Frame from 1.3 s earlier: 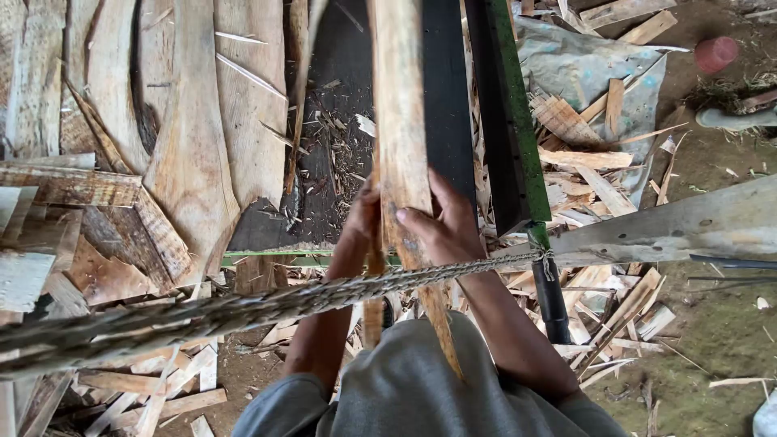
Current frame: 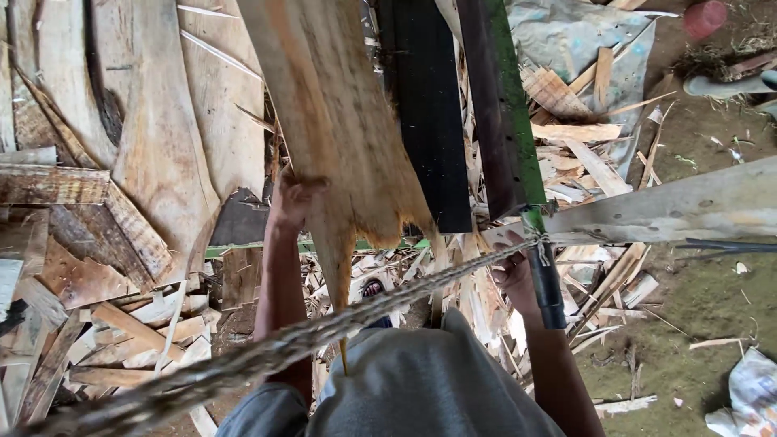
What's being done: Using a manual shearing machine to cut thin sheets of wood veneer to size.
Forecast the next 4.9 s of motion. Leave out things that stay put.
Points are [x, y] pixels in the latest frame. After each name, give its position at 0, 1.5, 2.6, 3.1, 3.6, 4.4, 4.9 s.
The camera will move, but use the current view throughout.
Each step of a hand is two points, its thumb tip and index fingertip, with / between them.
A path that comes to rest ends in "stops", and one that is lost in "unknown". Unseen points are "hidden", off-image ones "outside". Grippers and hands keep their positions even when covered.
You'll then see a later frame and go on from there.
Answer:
green shear blade lever with black handle: [510, 121] [505, 125] [486, 137] [482, 138] [489, 143] [479, 157] [474, 162]
wide veneer sheet with ragged brown-stained ends: [334, 109] [362, 123] [383, 132] [383, 138] [384, 145] [388, 141] [367, 151]
left hand: [319, 175]/[322, 180] [327, 177]/[333, 172] [346, 172]/[338, 156] [344, 197]/[337, 177] [347, 204]/[342, 186] [342, 157]/[338, 149] [331, 172]/[325, 166]
right hand: [550, 247]/[512, 233] [521, 267]/[522, 260] [491, 283]/[500, 257] [492, 286]/[505, 253] [496, 286]/[506, 257] [480, 296]/[501, 264] [484, 294]/[500, 273]

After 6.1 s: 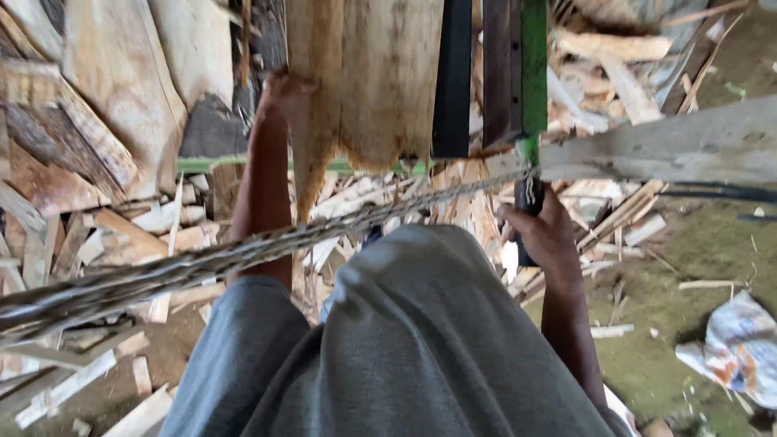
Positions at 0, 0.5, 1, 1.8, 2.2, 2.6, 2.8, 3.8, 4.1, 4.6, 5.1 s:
green shear blade lever with black handle: [518, 79] [517, 81] [520, 90] [529, 72] [528, 69] [522, 77] [520, 82] [537, 68] [540, 54] [543, 32] [543, 32]
wide veneer sheet with ragged brown-stained ends: [362, 73] [365, 81] [367, 86] [225, 102] [271, 80] [275, 66] [291, 67] [265, 64] [275, 79] [269, 117] [261, 90]
left hand: [317, 81]/[299, 68] [321, 90]/[318, 73] [323, 83]/[321, 75] [322, 143]/[328, 136] [372, 119]/[370, 118] [378, 99]/[379, 103] [383, 97]/[383, 100] [363, 99]/[369, 102] [352, 117]/[355, 118] [346, 164]/[337, 159] [255, 161]/[181, 150]
right hand: [503, 212]/[514, 200] [501, 210]/[517, 199] [504, 206]/[520, 192] [515, 202]/[529, 192] [512, 197]/[529, 187] [507, 204]/[527, 183] [506, 203]/[526, 188] [519, 208]/[533, 198] [510, 226]/[537, 205] [420, 162]/[411, 167] [402, 133]/[398, 133]

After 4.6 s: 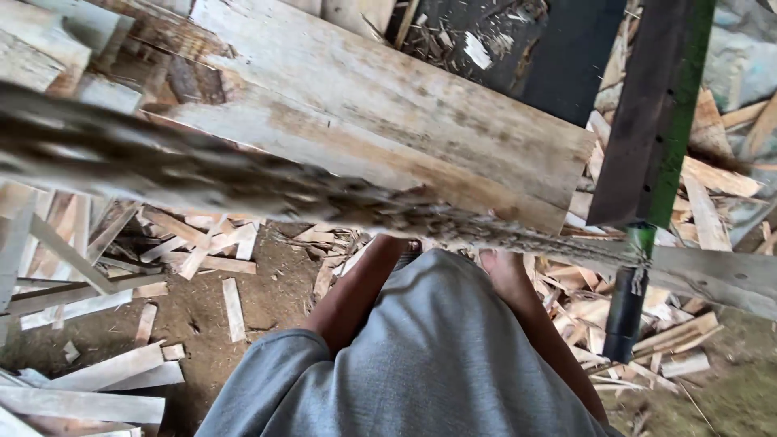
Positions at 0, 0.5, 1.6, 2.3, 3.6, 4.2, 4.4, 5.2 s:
green shear blade lever with black handle: [662, 127] [662, 127] [662, 127] [662, 127] [644, 159] [643, 165] [635, 165] [644, 153]
wide veneer sheet with ragged brown-stained ends: [376, 127] [395, 104] outside [517, 115] [527, 98] [525, 100] [524, 100] [535, 91]
left hand: [427, 191]/[418, 184] [361, 162]/[310, 131] outside [427, 172]/[421, 165] [451, 128]/[455, 106] [458, 112]/[459, 94] [459, 114]/[459, 96] [462, 126]/[459, 115]
right hand: [496, 214]/[486, 215] [499, 182]/[495, 181] [484, 175]/[481, 179] [546, 252]/[549, 248] [578, 300]/[627, 266] [582, 299]/[633, 267] [572, 294]/[627, 268] [581, 295]/[624, 261]

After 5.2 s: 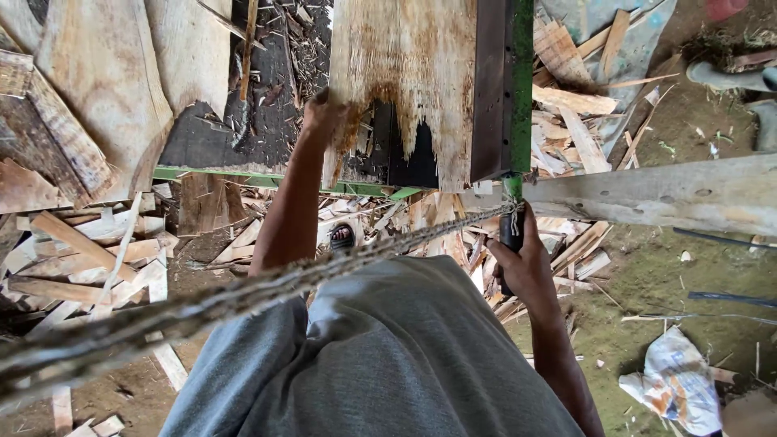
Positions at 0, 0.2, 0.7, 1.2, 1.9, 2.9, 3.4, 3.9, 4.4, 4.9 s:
green shear blade lever with black handle: [505, 97] [507, 97] [506, 86] [503, 93] [508, 99] [530, 109] [523, 108] [523, 90] [503, 99] [531, 97]
wide veneer sheet with ragged brown-stained ends: [407, 55] [407, 53] [404, 56] [407, 50] [403, 65] [404, 54] [406, 67] [423, 53] [281, 71] [285, 70]
left hand: [348, 105]/[342, 95] [351, 104]/[348, 99] [350, 97]/[346, 93] [351, 79]/[340, 60] [344, 85]/[330, 66] [350, 100]/[347, 95] [359, 82]/[358, 81] [382, 37]/[375, 30] [364, 109]/[351, 107] [375, 108]/[361, 110]
right hand: [490, 241]/[517, 199] [487, 241]/[516, 201] [489, 240]/[514, 197] [488, 240]/[517, 199] [496, 241]/[530, 197] [511, 231]/[529, 213] [508, 223]/[527, 199] [508, 223]/[526, 201] [489, 224]/[512, 196] [526, 233]/[558, 191]

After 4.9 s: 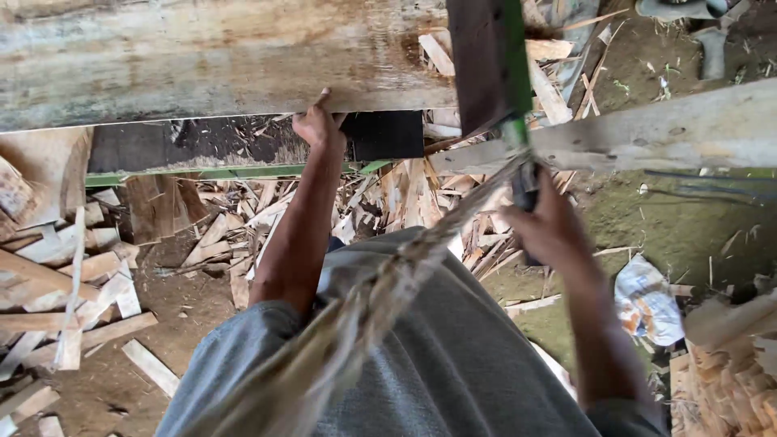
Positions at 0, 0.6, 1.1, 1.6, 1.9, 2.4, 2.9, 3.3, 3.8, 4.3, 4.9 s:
green shear blade lever with black handle: [492, 67] [444, 68] outside stops
wide veneer sheet with ragged brown-stained ends: [218, 55] [179, 42] [166, 124] [225, 159] [252, 161] [250, 138] [233, 134] [150, 87] outside outside outside
left hand: [327, 90]/[313, 93] [319, 91]/[304, 85] [268, 193]/[257, 190] [245, 224]/[232, 218] [244, 226]/[227, 219] [258, 221]/[240, 209] [249, 222]/[229, 211] [176, 238]/[147, 221] outside outside outside
right hand: [499, 210]/[526, 163] [434, 207]/[447, 199] [447, 199]/[447, 181] [400, 189]/[409, 171] [390, 182]/[391, 186] [400, 198]/[405, 197] [389, 184]/[398, 163] [348, 173]/[345, 167] outside [188, 187]/[178, 176] [57, 213]/[48, 204]

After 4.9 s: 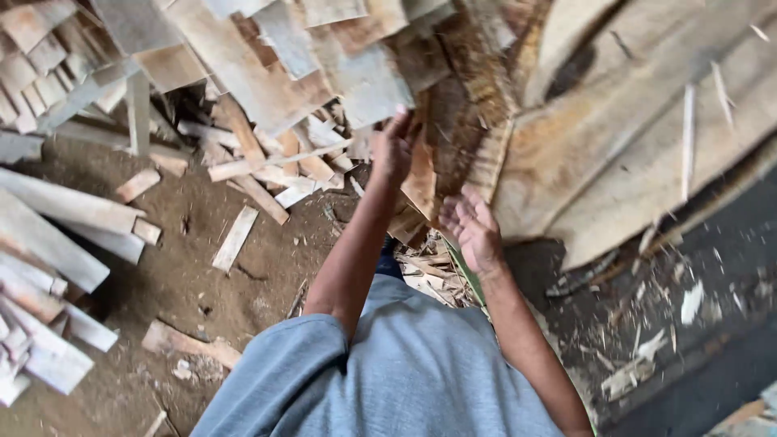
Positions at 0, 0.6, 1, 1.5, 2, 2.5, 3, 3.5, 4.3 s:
large pale forked veneer sheet: [571, 152] [571, 152] [571, 152] [571, 152] [571, 152] [603, 244] [603, 230] [625, 265] [632, 262]
bunch of brown mottled veneer strips: [471, 121] [471, 121] [471, 121] [471, 121] [471, 121] [471, 121] [506, 164] [498, 145] [505, 152]
stack of cut pale grey veneer sheets: [364, 79] [324, 67] [331, 65] [327, 9] [353, 26] stops
left hand: [402, 113]/[404, 110] [352, 101]/[323, 112] [353, 96]/[338, 105] [339, 51]/[347, 60] [375, 83]/[341, 77] [507, 251]/[508, 214] [479, 254]/[463, 212] [471, 226]/[454, 191] [478, 252]/[476, 234]
right hand: [458, 213]/[454, 195] [388, 82]/[409, 71] [392, 70]/[407, 71] [379, 14]/[397, 20] [458, 155]/[484, 137] [561, 306]/[596, 315] [583, 266]/[593, 264] [650, 304]/[666, 291] [664, 299]/[734, 312]

